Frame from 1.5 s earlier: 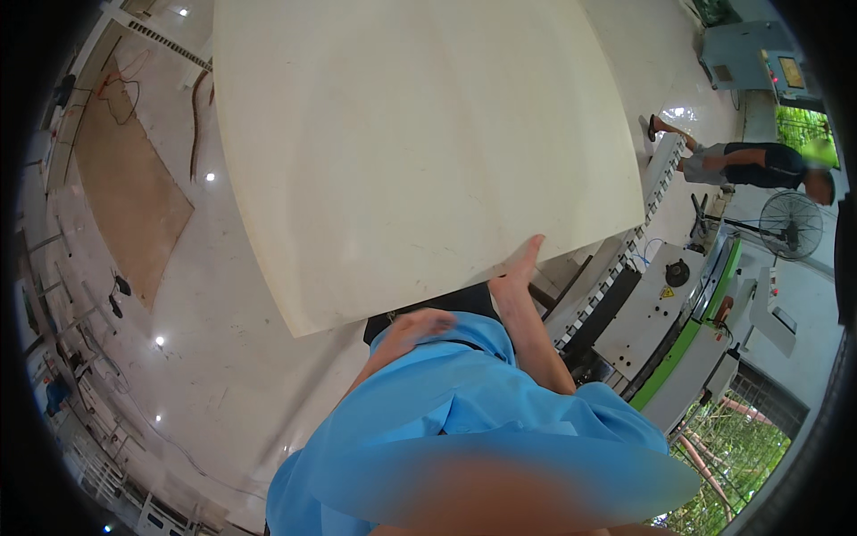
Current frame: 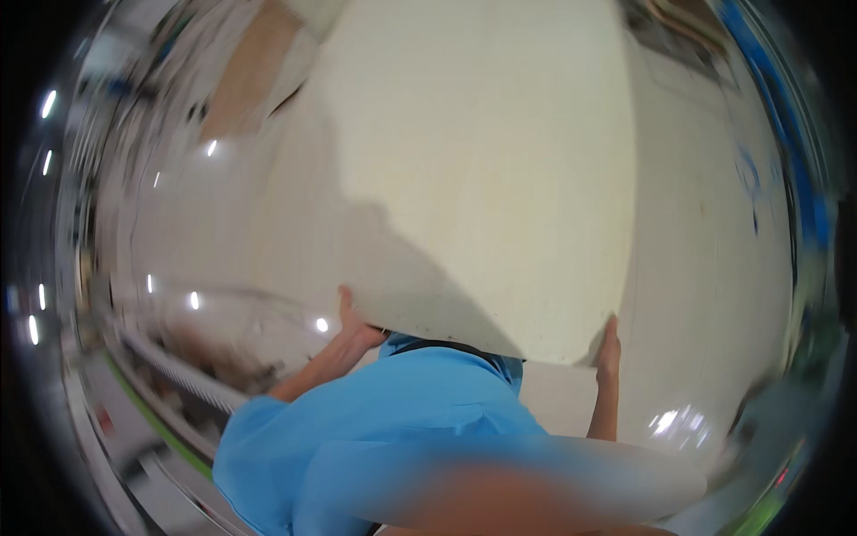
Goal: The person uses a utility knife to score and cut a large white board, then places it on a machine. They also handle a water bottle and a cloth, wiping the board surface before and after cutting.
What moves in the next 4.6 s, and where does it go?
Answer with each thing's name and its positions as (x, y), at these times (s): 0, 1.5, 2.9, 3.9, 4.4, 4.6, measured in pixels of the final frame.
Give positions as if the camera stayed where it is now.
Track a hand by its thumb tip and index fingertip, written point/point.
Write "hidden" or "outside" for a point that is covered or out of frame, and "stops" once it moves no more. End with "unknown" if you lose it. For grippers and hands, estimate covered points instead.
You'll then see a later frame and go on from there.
large white board: (475, 167) (595, 410) (525, 505) (484, 504) (477, 515) (479, 521)
left hand: (348, 283)/(393, 279) (569, 477)/(574, 462) outside/(578, 524) outside/(552, 531) outside/(556, 534) outside
right hand: (621, 310)/(608, 314) (706, 430)/(713, 408) (599, 521)/(591, 508) outside (348, 497)/(323, 482) (347, 500)/(323, 486)

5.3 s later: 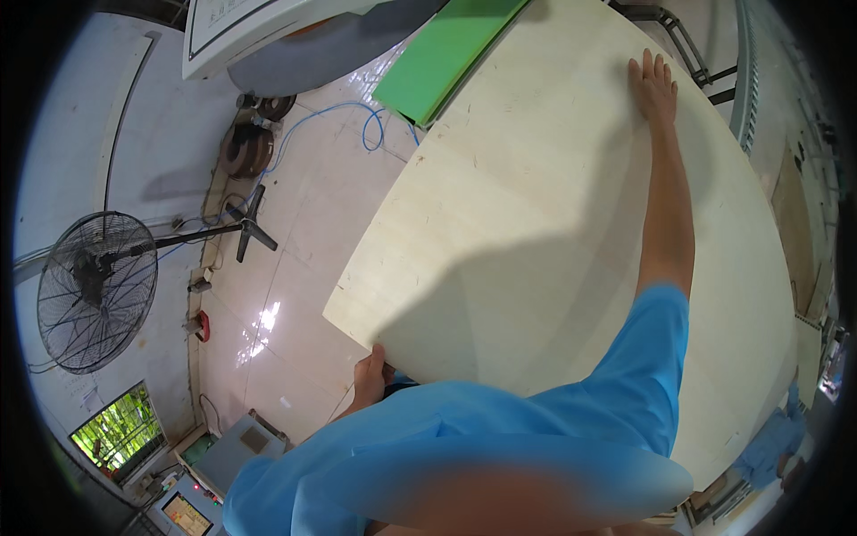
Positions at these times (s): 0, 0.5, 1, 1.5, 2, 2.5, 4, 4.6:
large white board: (616, 255) (613, 252) (616, 249) (625, 259) (617, 243) (618, 241) (623, 221) (622, 217)
left hand: (374, 343)/(393, 369) (374, 344)/(390, 370) (372, 342)/(388, 369) (371, 339)/(384, 368) (380, 344)/(403, 365) (385, 340)/(401, 368) (399, 329)/(407, 342) (407, 328)/(415, 346)
right hand: (632, 63)/(649, 50) (629, 63)/(649, 50) (629, 62)/(648, 50) (628, 62)/(649, 50) (622, 56)/(649, 47) (626, 55)/(652, 47) (644, 46)/(668, 43) (648, 42)/(671, 39)

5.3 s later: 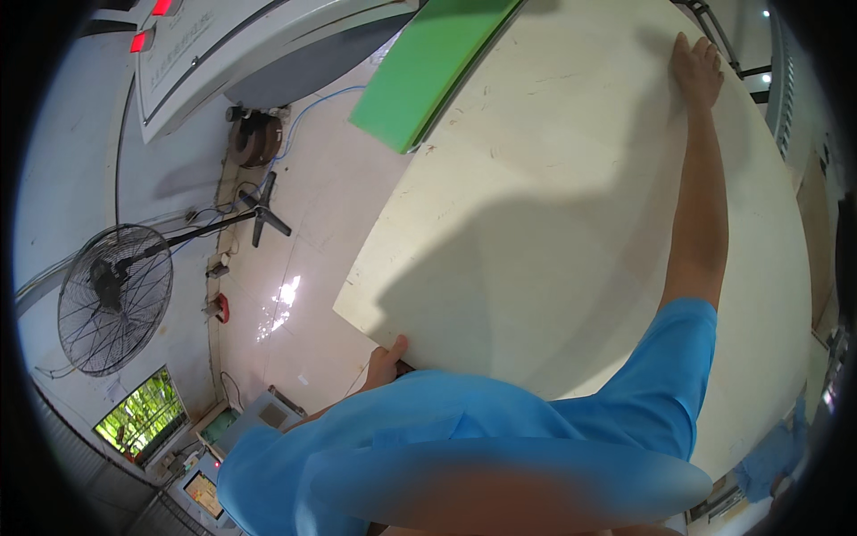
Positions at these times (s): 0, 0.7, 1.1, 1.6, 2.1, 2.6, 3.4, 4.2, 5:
large white board: (629, 234) (634, 216) (636, 223) (635, 222) (638, 218) (632, 221) (634, 245) (639, 225) (632, 236)
left hand: (402, 332)/(415, 345) (401, 328)/(408, 328) (397, 335)/(405, 339) (403, 338)/(404, 344) (407, 336)/(408, 339) (402, 334)/(407, 337) (389, 334)/(381, 340) (404, 333)/(407, 341) (399, 331)/(404, 346)
right hand: (682, 37)/(707, 38) (722, 45)/(727, 52) (718, 45)/(721, 51) (713, 41)/(721, 48) (712, 39)/(722, 50) (714, 40)/(723, 52) (709, 39)/(711, 52) (711, 38)/(722, 51) (637, 5)/outside

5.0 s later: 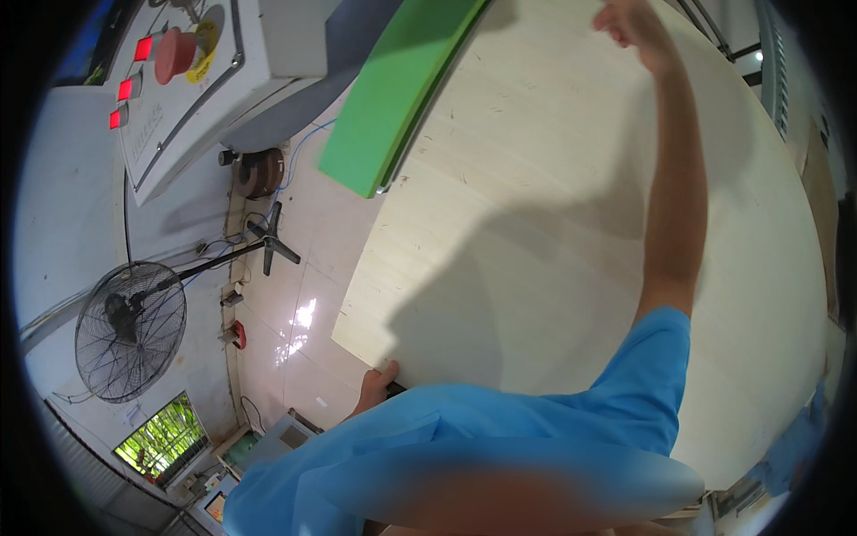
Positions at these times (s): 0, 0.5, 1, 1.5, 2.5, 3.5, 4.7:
large white board: (629, 248) (626, 241) (625, 239) (621, 242) (637, 253) (626, 251) (626, 268)
left hand: (397, 360)/(405, 372) (397, 359)/(409, 368) (399, 362)/(407, 373) (397, 360)/(406, 371) (435, 383)/(433, 371) (430, 377)/(430, 367) (426, 378)/(420, 364)
right hand: outside (677, 15)/(694, 23) (680, 16)/(696, 23) (680, 13)/(696, 23) (682, 18)/(696, 30) (670, 21)/(691, 27) (673, 14)/(693, 27)

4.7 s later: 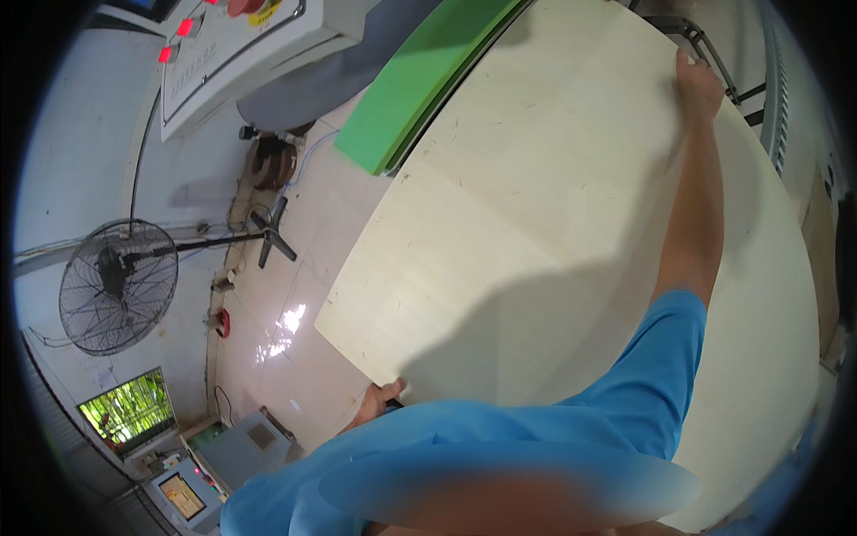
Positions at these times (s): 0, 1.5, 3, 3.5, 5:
large white board: (616, 281) (641, 401) (610, 396) (662, 371) hidden
left hand: (402, 376)/(400, 365) (385, 332)/(403, 328) (397, 319)/(408, 318) (282, 246)/(287, 255) (301, 138)/(303, 143)
right hand: (679, 50)/(698, 63) (523, 352)/(549, 331) (455, 312)/(466, 291) (516, 330)/(558, 330) (301, 165)/(304, 163)

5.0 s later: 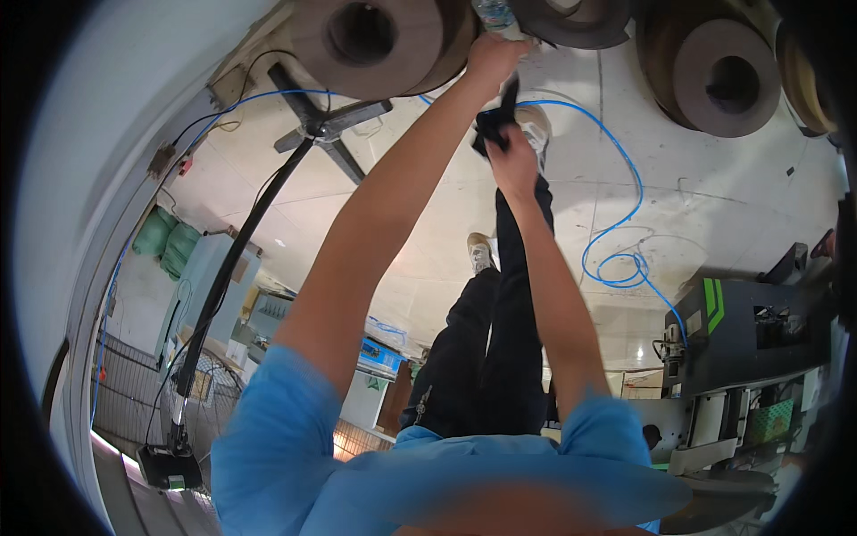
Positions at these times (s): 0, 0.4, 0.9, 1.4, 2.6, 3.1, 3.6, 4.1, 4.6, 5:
clear plastic water bottle: (498, 19) (493, 26) (435, 284) (457, 383) (480, 462) (542, 471) (592, 458) (630, 459) (643, 457) (610, 462)
black cloth: (495, 123) (574, 216) (464, 347) outside (537, 448) (534, 433) (537, 437) stops
left hand: (530, 50)/(515, 47) (505, 29)/(487, 28) (445, 281)/(424, 242) (461, 374)/(455, 362) (481, 454)/(495, 451) (551, 467)/(555, 458) (603, 459)/(607, 449) (641, 463)/(644, 455) (653, 461)/(656, 453) (621, 464)/(624, 456)
right hand: (490, 141)/(498, 135) (568, 233)/(573, 236) (479, 353)/(477, 330) (518, 535)/outside (541, 455)/(546, 455) (531, 432)/(537, 437) (533, 435)/(541, 440) (533, 434)/(543, 439) (534, 434)/(545, 442) (536, 437)/(549, 444)

